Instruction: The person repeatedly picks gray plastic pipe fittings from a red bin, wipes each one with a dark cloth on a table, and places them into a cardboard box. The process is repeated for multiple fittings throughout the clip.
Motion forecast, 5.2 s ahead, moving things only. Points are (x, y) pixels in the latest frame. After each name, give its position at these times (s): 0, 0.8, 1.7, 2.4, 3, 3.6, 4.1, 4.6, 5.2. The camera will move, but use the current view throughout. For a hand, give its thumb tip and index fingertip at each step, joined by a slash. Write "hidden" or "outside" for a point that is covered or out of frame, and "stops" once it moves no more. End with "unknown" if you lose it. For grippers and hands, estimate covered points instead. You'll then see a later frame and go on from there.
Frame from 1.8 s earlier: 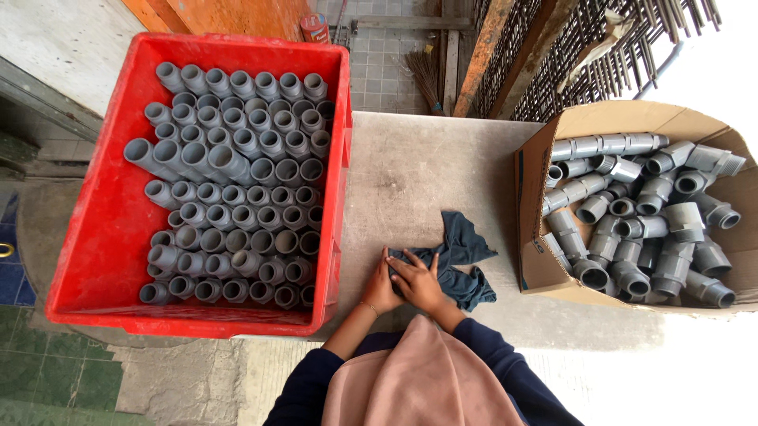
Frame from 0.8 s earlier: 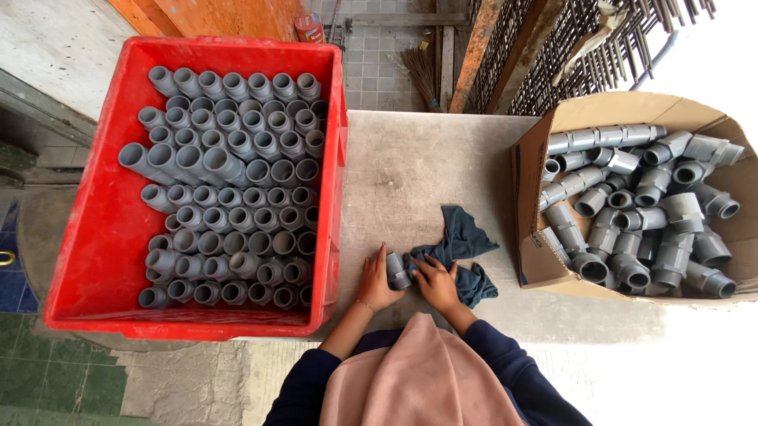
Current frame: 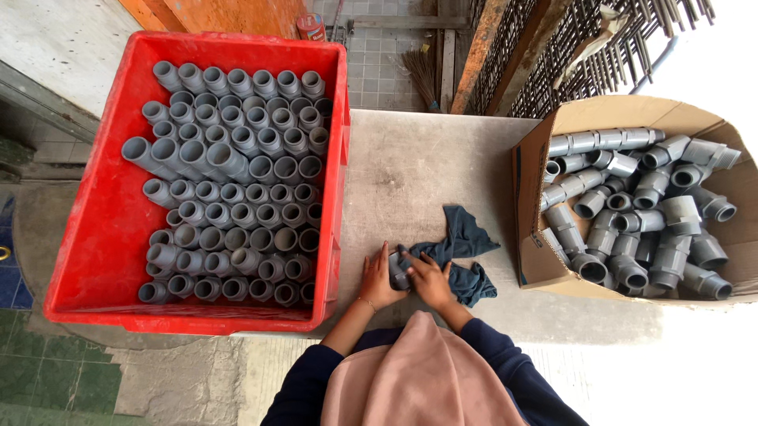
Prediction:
gray plastic pipe fitting: (399, 271) (398, 270) hidden (399, 275) (401, 271) (374, 235) (263, 176) (240, 158) (237, 162)
left hand: (406, 295)/(387, 241) (402, 293)/(388, 240) (401, 292)/(391, 240) (401, 298)/(383, 243) (403, 294)/(402, 248) (365, 289)/(358, 231) (267, 240)/(243, 177) (237, 216)/(228, 161) (237, 217)/(226, 164)
right hand: (408, 269)/(402, 252) (404, 268)/(397, 258) (400, 289)/(391, 277) (421, 278)/(409, 265) (422, 271)/(418, 252) (378, 253)/(382, 203) (268, 199)/(262, 157) (249, 174)/(241, 141) (254, 176)/(240, 146)

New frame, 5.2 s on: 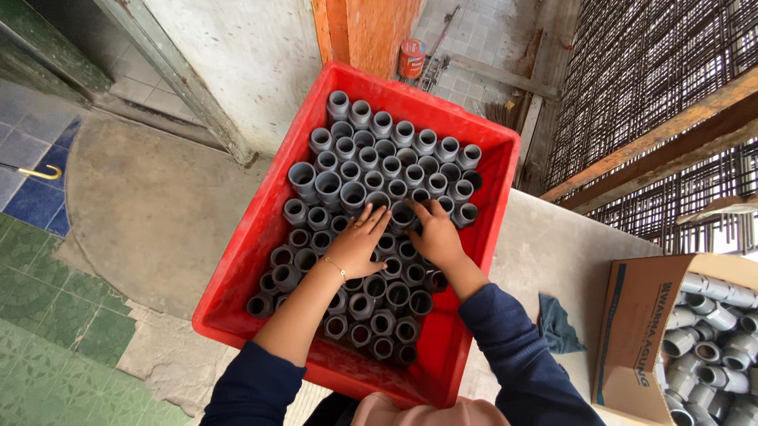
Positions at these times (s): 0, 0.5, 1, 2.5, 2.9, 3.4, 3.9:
gray plastic pipe fitting: hidden hidden hidden hidden hidden (712, 369) (604, 363)
left hand: (384, 268)/(389, 213) (389, 271)/(392, 215) (388, 274)/(392, 217) (639, 373)/(670, 342) (655, 380)/(677, 338) (705, 392)/(757, 352) (607, 391)/(635, 333)
right hand: (409, 231)/(407, 200) (409, 231)/(411, 219) (413, 254)/(400, 212) (678, 388)/(664, 349) (650, 360)/(660, 332) (733, 386)/(741, 346) (640, 398)/(644, 346)

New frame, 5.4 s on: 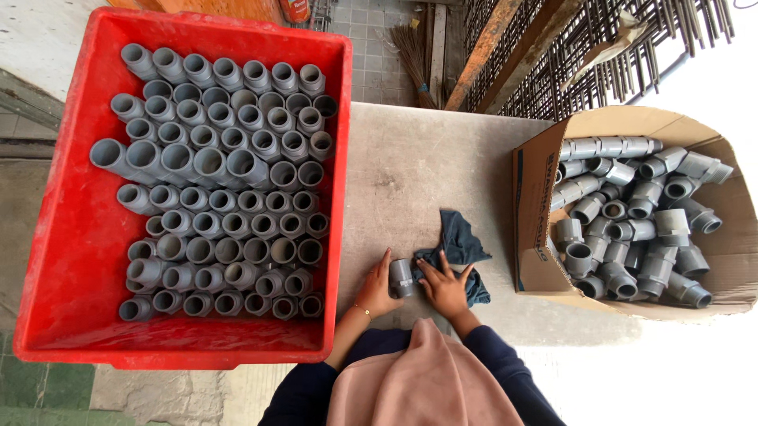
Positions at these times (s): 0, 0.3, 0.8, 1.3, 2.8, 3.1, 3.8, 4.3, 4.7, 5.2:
dark cloth: (456, 252) (455, 257) (456, 255) (457, 252) (473, 254) (460, 262) stops
right hand: (418, 279)/(417, 260) (392, 282)/(392, 264) (410, 279)/(404, 257) (424, 292)/(416, 275) (420, 267)/(429, 261) (404, 293)/(396, 274) (429, 290)/(418, 281) (416, 278)/(410, 263) (401, 268)/(397, 251) (406, 286)/(401, 289)

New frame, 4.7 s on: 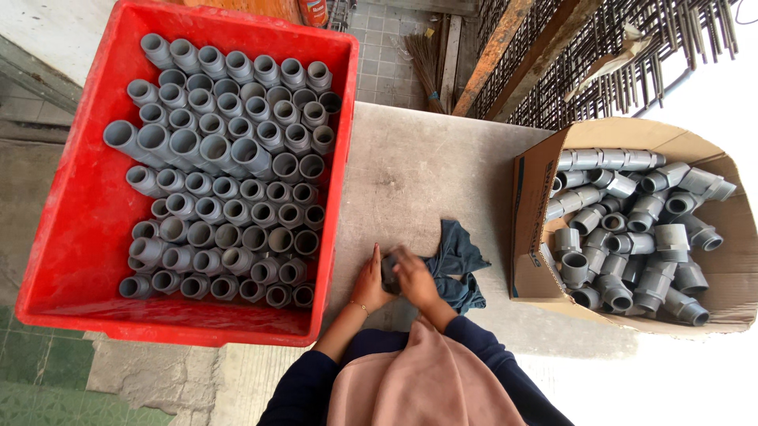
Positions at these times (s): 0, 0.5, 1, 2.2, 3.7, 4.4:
right hand: (394, 265)/(391, 247) (399, 283)/(392, 285) (415, 301)/(402, 282) (403, 266)/(397, 252) (405, 290)/(401, 273) (405, 286)/(401, 273)

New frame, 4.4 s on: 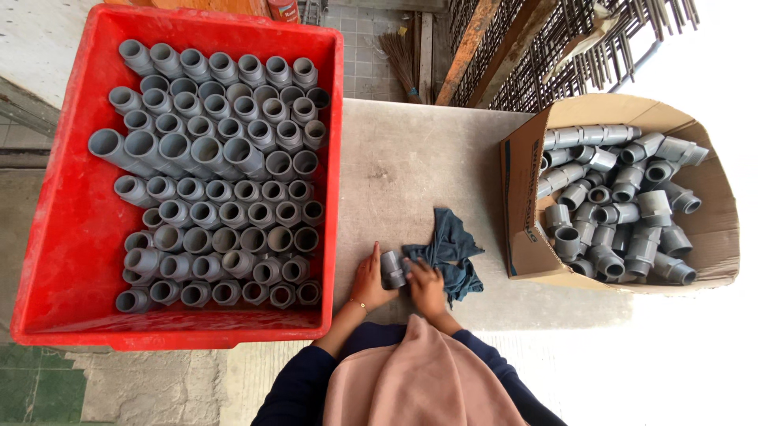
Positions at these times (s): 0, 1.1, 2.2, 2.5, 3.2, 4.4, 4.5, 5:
dark cloth: (448, 251) (449, 247) (445, 250) (445, 249) (443, 247) (433, 257) stops
gray plastic pipe fitting: (392, 269) (391, 269) hidden hidden (394, 267) (394, 216) (373, 200) (267, 156)
left hand: (395, 291)/(377, 241) (397, 294)/(377, 241) (394, 293)/(378, 241) (393, 292)/(373, 241) (398, 288)/(380, 237) (423, 266)/(378, 202) (393, 253)/(358, 191) (257, 194)/(246, 140)
right hand: (408, 273)/(403, 261) (401, 270)/(396, 257) (392, 282)/(385, 269) (394, 282)/(384, 272) (424, 281)/(414, 272) (391, 240)/(388, 194) (369, 230)/(367, 177) (264, 180)/(271, 138)

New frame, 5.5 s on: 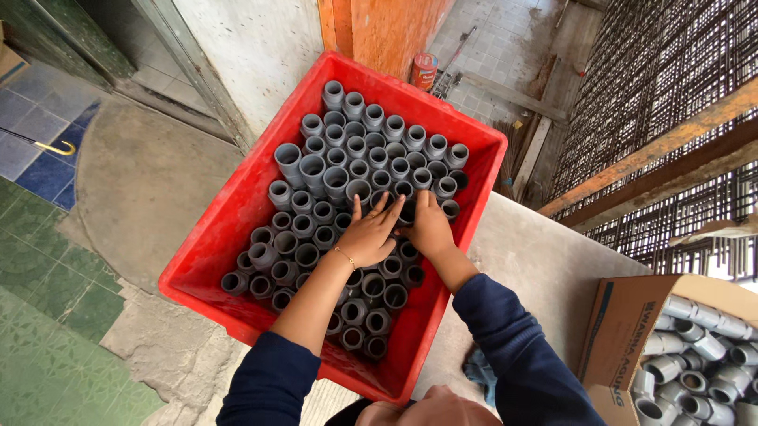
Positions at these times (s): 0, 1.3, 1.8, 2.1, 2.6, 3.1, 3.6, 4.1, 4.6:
dark cloth: (480, 372) (480, 372) (480, 372) (480, 372) (480, 372) (480, 372) (510, 353) (529, 366) (519, 368)
gray plastic pipe fitting: (405, 206) hidden (414, 218) stops
gray plastic pipe fitting: (656, 423) (656, 423) (656, 423) (656, 423) (652, 418) (705, 398) (507, 361) (465, 366) (468, 367)
left hand: (390, 241)/(404, 199) (454, 285)/(479, 241) (642, 386)/(685, 359) outside/(664, 388) outside/(652, 379) (677, 417)/(735, 384) (502, 387)/(510, 338) (464, 397)/(472, 344) (458, 388)/(475, 345)
right hand: (402, 233)/(415, 201) (485, 292)/(480, 255) (690, 416)/(691, 375) outside/(686, 407) outside/(644, 395) (688, 411)/(707, 370) (534, 390)/(532, 356) (506, 379)/(524, 361) (485, 378)/(484, 358)

